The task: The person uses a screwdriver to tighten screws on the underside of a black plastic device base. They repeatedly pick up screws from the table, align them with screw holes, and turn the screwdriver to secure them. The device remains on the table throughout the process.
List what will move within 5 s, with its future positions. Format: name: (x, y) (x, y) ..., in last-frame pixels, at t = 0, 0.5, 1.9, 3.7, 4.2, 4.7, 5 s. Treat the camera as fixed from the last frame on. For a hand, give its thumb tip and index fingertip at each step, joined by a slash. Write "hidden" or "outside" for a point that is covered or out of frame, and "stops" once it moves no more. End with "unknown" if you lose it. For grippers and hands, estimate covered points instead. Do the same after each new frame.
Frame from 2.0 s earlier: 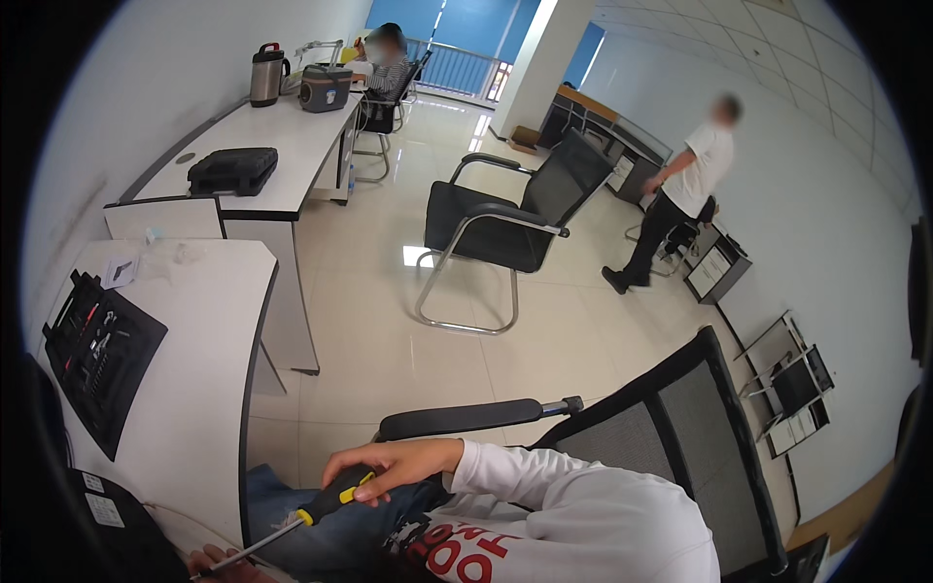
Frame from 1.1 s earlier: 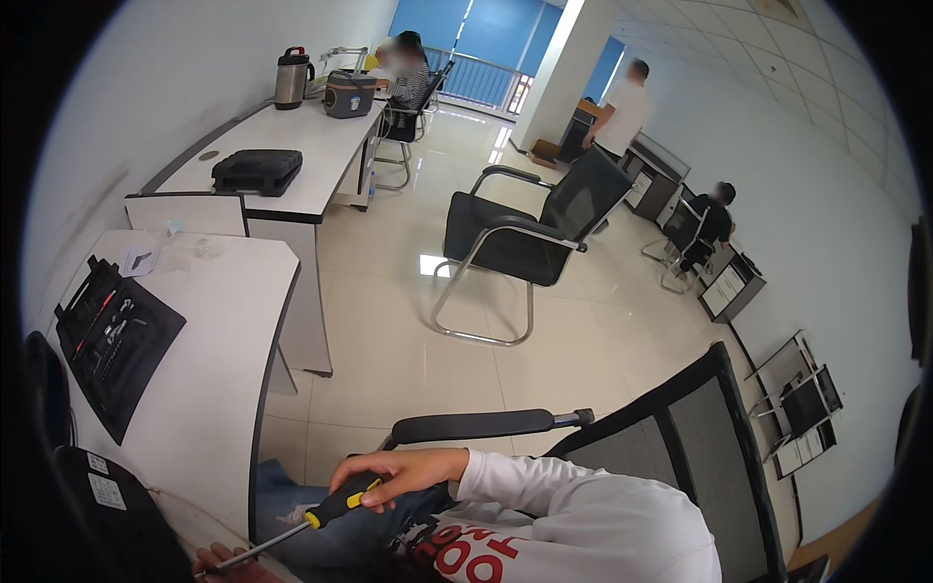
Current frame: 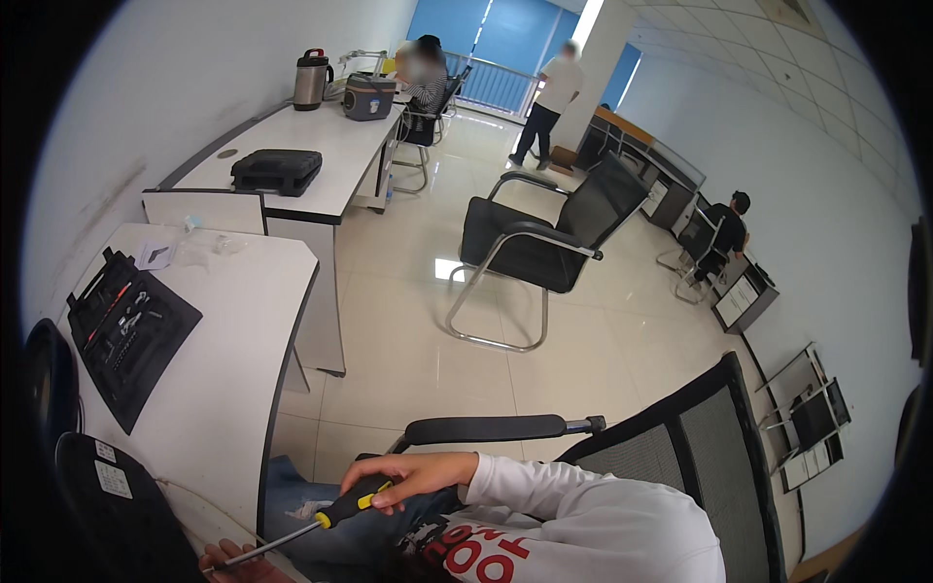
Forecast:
black and yellow screwdriver: (331, 514) (339, 490) (228, 471) (172, 470) (166, 460) stops
white fan with black-bottomed base: (124, 510) (124, 510) (133, 547) hidden hidden hidden hidden
left hand: (213, 578)/(204, 551) (235, 566)/(216, 542) unknown
right hand: (377, 506)/(344, 494) (372, 487)/(342, 472) (268, 472)/(242, 439) (236, 477)/(191, 421) (228, 472)/(202, 425) (224, 471)/(199, 425) (222, 459)/(201, 416)

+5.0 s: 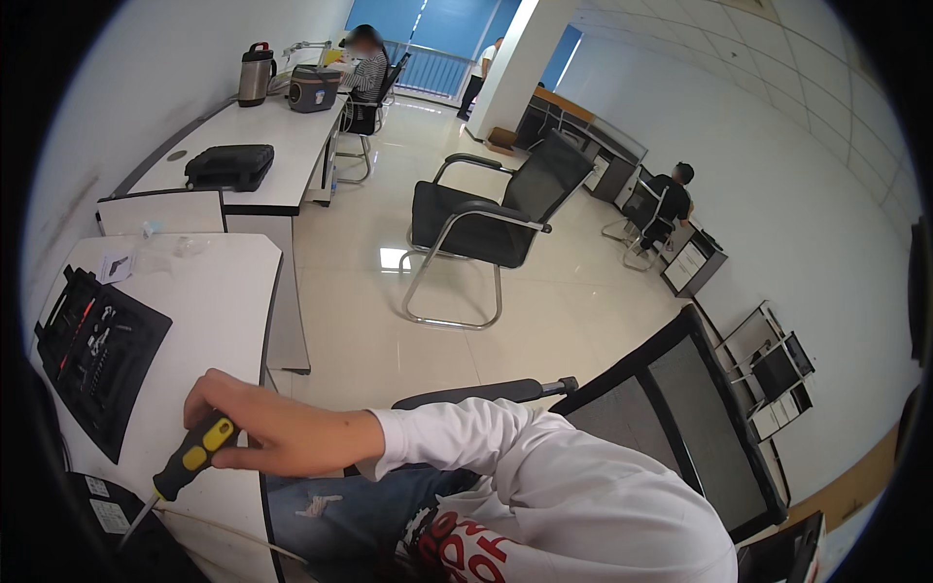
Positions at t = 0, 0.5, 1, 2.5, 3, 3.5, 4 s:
black and yellow screwdriver: (171, 480) (166, 479) (175, 489) (177, 497) stops
right hand: (227, 466)/(199, 422) (224, 458)/(198, 413) (240, 466)/(197, 410) (226, 457)/(219, 438) (243, 483)/(209, 432) (247, 483)/(208, 424) (253, 489)/(215, 433)

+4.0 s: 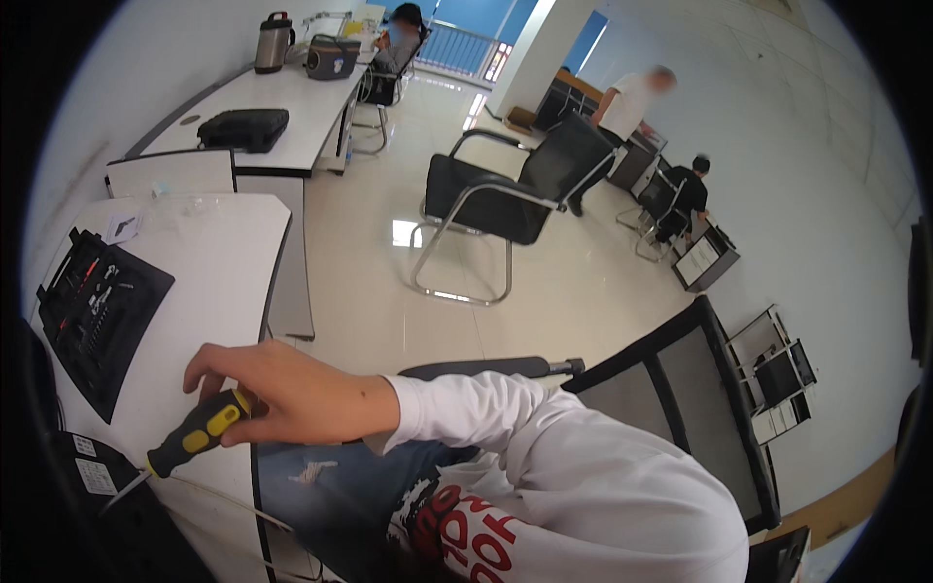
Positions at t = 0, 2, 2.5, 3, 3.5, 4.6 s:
black and yellow screwdriver: (162, 459) (159, 453) (178, 462) (165, 441) (160, 466) (123, 440)
white fan with black-bottomed base: (117, 516) hidden (135, 554) (130, 550) (127, 555) hidden
right hand: (240, 450)/(204, 388) (240, 454)/(196, 402) (230, 471)/(190, 388) (210, 433)/(178, 380) (218, 454)/(164, 380) (188, 434)/(135, 376)

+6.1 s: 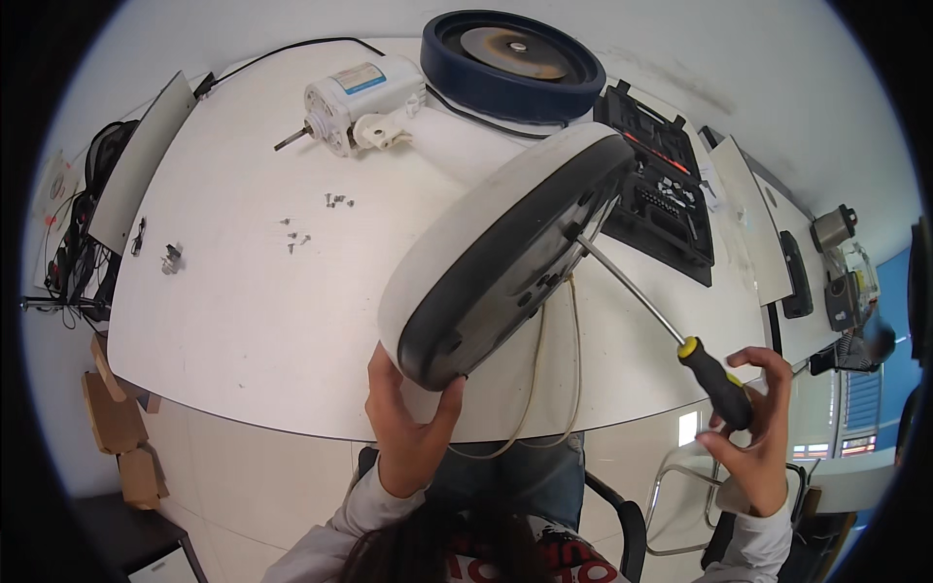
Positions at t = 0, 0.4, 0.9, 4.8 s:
white fan with black-bottomed base: (507, 255) (506, 259) (497, 254) (446, 238)
left hand: (457, 378)/(400, 326) (458, 380)/(402, 326) (453, 381)/(396, 328) (280, 215)/(278, 210)

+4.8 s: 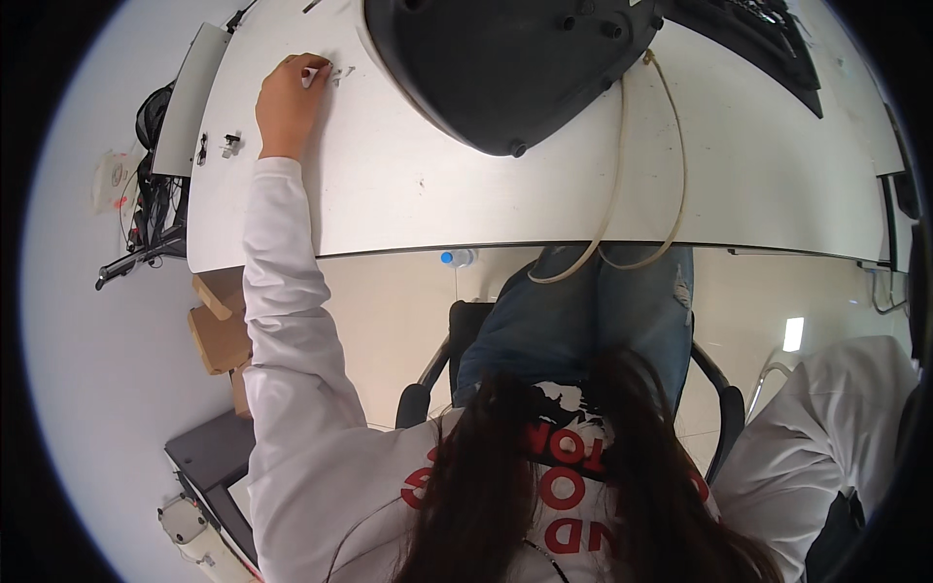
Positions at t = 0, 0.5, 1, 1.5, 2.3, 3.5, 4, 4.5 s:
black and yellow screwdriver: hidden hidden (902, 386) (783, 288) (773, 289) (728, 224) (714, 213) (722, 205)
white fan with black-bottomed base: (510, 58) (510, 58) (510, 58) (510, 58) (510, 58) (456, 8) (466, 7) (484, 4)
small silver screw: hidden hidden hidden (534, 217) (561, 174) (620, 41) (623, 36) (666, 32)
left hand: (325, 67)/(323, 66) (325, 65)/(323, 63) (253, 71)/(247, 67) (536, 230)/(512, 189) (571, 199)/(567, 161) (483, 111)/(350, 67) (470, 110)/(351, 69) (478, 108)/(350, 67)

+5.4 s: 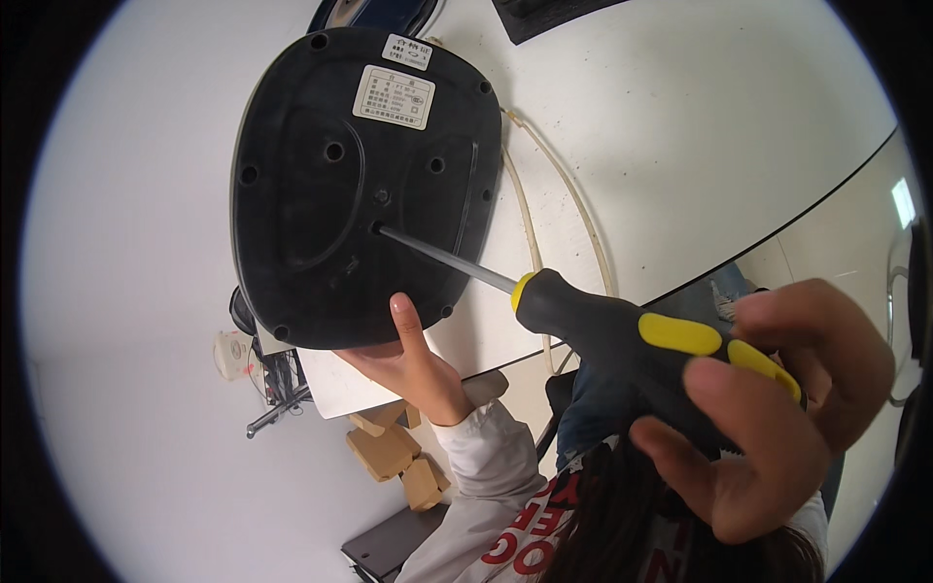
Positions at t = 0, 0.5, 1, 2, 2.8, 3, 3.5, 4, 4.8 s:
black and yellow screwdriver: (545, 303) (534, 329) (531, 322) (537, 315) (532, 313) (543, 308) (520, 324) (568, 299) (645, 272)
white fan with black-bottomed base: (367, 188) (365, 190) (366, 193) (366, 193) (366, 193) (366, 193) (366, 193) (366, 193) (383, 204)
left hand: (399, 297)/(321, 308) (400, 295)/(317, 308) (380, 357)/(314, 369) (541, 381)/(595, 256) (519, 410)/(576, 276) (528, 384)/(581, 268) (486, 394)/(548, 283) (555, 350)/(606, 256) (436, 299)/(376, 284)
right hand: (646, 432)/(705, 358) (638, 456)/(682, 401) (632, 452)/(684, 376) (654, 488)/(736, 362) (636, 499)/(743, 319) (638, 459)/(735, 314) (616, 481)/(724, 328) (650, 465)/(772, 302) (721, 378)/(779, 300)

